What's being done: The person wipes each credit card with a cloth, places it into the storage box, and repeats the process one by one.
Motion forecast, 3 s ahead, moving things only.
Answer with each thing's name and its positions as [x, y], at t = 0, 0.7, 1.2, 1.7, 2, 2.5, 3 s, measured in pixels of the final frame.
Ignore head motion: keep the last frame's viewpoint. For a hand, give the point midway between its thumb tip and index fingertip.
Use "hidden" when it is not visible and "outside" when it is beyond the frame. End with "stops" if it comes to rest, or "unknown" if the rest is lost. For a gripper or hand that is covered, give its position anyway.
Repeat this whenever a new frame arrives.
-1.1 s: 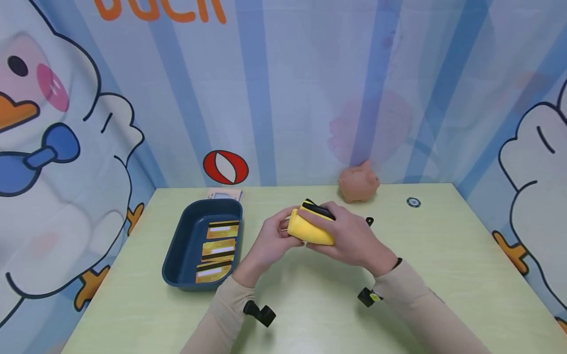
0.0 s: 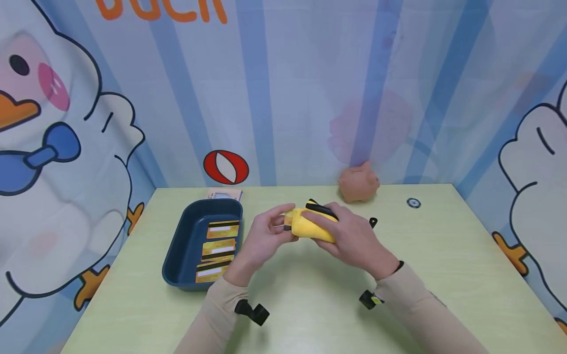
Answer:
yellow and black cloth: [313, 221] [323, 220] [329, 221] [343, 225] [347, 226] [351, 226] [353, 227]
gold credit card with black stripe: [290, 221] [287, 219] [272, 216] [224, 212] [209, 222] [214, 258] [214, 266]
left hand: [295, 214] [282, 210] [263, 207] [223, 207] [211, 215] [217, 242] [216, 253]
right hand: [305, 224] [313, 223] [320, 224] [331, 226] [335, 227] [338, 227] [341, 228]

